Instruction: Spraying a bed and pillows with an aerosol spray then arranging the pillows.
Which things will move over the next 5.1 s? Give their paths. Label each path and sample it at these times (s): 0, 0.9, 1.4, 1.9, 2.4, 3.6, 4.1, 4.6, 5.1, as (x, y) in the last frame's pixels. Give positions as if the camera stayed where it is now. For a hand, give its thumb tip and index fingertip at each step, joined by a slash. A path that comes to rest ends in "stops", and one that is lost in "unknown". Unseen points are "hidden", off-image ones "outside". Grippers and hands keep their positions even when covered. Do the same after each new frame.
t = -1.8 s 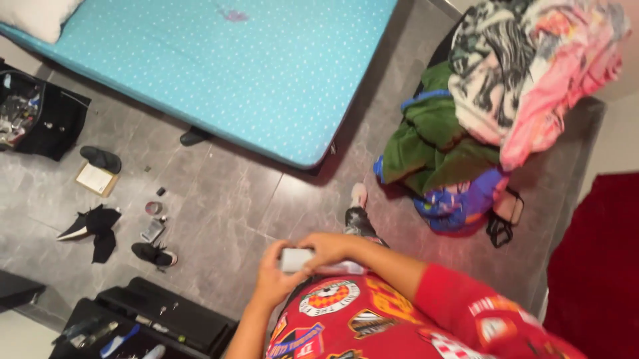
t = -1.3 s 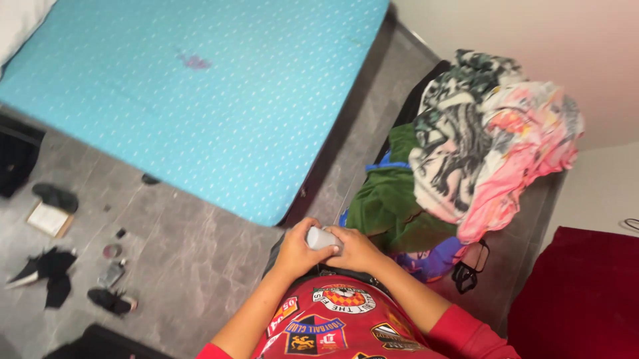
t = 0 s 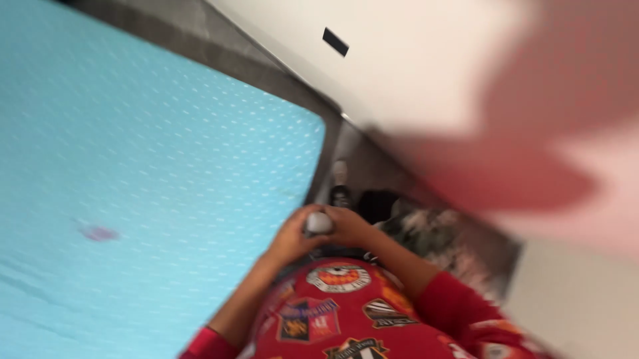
silver aerosol spray can: (321, 231) (367, 74) outside outside outside outside outside outside outside
translucent grey spray can cap: (318, 222) (354, 71) outside outside outside outside outside outside outside
left hand: (326, 240)/(319, 208) (374, 75)/(355, 53) outside outside outside outside outside outside outside
right hand: (319, 244)/(318, 218) (365, 97)/(350, 87) outside outside outside outside outside outside outside

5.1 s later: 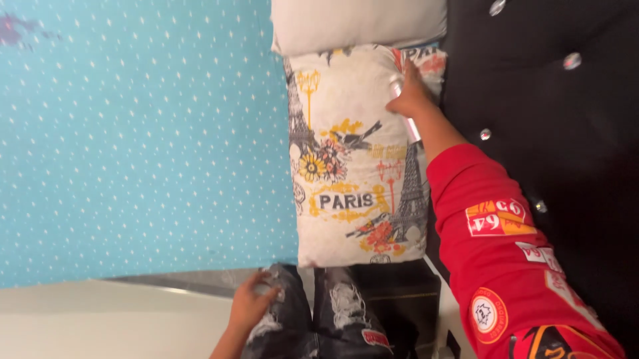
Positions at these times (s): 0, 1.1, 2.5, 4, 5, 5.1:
silver aerosol spray can: (405, 110) outside (413, 272) (435, 265) (360, 56) (350, 70)
translucent grey spray can cap: (264, 287) hidden hidden (281, 192) (232, 331) (236, 328)
Paris print pillow: (359, 155) (362, 321) outside (367, 230) (357, 150) (356, 150)
left hand: (278, 289)/(269, 276) outside outside (300, 196)/(287, 172) (248, 320)/(242, 311) (251, 318)/(245, 310)
right hand: (386, 105)/(408, 56) outside (392, 258)/(403, 228) (410, 270)/(415, 225) (360, 72)/(359, 50) (350, 87)/(343, 52)

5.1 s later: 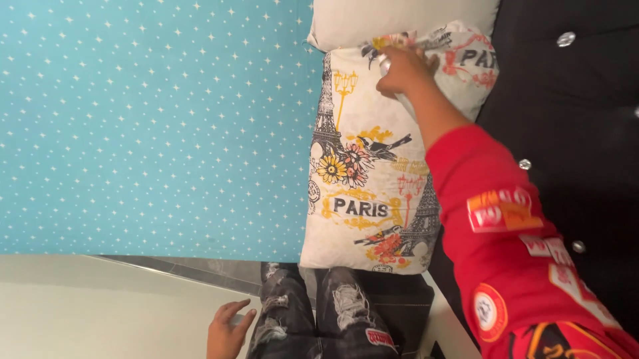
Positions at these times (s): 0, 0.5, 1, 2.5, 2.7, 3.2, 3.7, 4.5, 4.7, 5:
silver aerosol spray can: (389, 72) (438, 88) (461, 102) (418, 278) (421, 280) (427, 268) (402, 273) outside outside outside
translucent grey spray can cap: (237, 321) (240, 320) (266, 294) hidden hidden hidden hidden outside outside outside
Paris print pillow: (382, 155) (383, 157) (385, 158) (385, 182) (387, 187) (387, 188) (374, 193) stops
left hand: (253, 312)/(247, 303) (256, 315)/(251, 305) (278, 293)/(274, 282) (324, 263)/(314, 257) (313, 257)/(313, 255) (333, 250)/(331, 241) (315, 282)/(321, 273) outside outside outside
right hand: (388, 89)/(385, 51) (418, 86)/(421, 86) (452, 72)/(455, 66) (420, 258)/(429, 257) (424, 258)/(433, 256) (421, 260)/(430, 257) (396, 276)/(402, 253) outside/(273, 350) outside outside

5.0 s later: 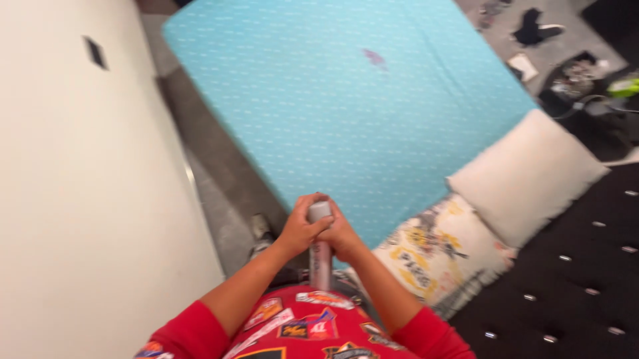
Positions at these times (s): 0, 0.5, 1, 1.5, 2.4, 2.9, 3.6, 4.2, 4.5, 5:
silver aerosol spray can: (321, 253) (171, 191) (103, 66) outside outside outside outside outside outside outside
translucent grey spray can cap: (319, 211) (164, 153) (93, 37) outside outside outside outside outside outside outside
left hand: (330, 219)/(325, 197) (203, 164)/(201, 152) (141, 76)/(140, 74) outside outside outside outside outside outside outside
right hand: (315, 235)/(319, 198) (190, 188)/(194, 171) (129, 96)/(133, 91) outside outside outside outside outside outside outside

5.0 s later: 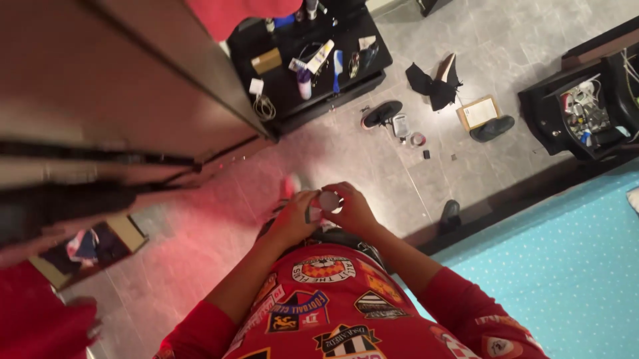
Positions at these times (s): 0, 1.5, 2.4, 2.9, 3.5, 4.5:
silver aerosol spray can: (324, 205) (344, 49) (363, 73) hidden hidden hidden
translucent grey spray can cap: (329, 201) (345, 43) (361, 70) hidden hidden hidden
left hand: (321, 222)/(317, 193) (316, 99)/(314, 92) (351, 107)/(360, 101) (366, 196)/(378, 195) (381, 258)/(392, 254) (535, 189)/(536, 186)
right hand: (324, 213)/(324, 191) (328, 77)/(332, 65) (380, 215)/(388, 218) (311, 293)/(313, 297) (342, 346)/(342, 344) (502, 273)/(498, 269)

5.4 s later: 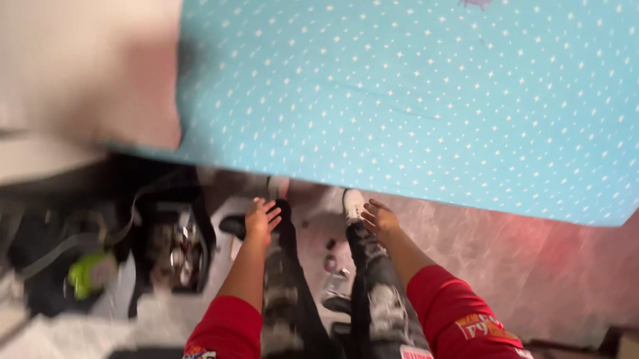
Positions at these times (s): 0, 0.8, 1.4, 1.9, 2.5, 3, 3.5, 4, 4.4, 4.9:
left hand: (256, 198)/(264, 197) (255, 151)/(262, 152) (249, 143)/(255, 143) (256, 134)/(262, 133) (255, 148)/(259, 148) (258, 173)/(262, 171) (294, 215)/(295, 208) (411, 255)/(399, 236) (589, 303)/(581, 273) outside
right hand: (371, 205)/(370, 199) (358, 162)/(353, 158) (352, 157)/(348, 155) (348, 153)/(344, 151) (345, 153)/(342, 151) (354, 184)/(358, 183) (385, 266)/(385, 253) outside outside outside

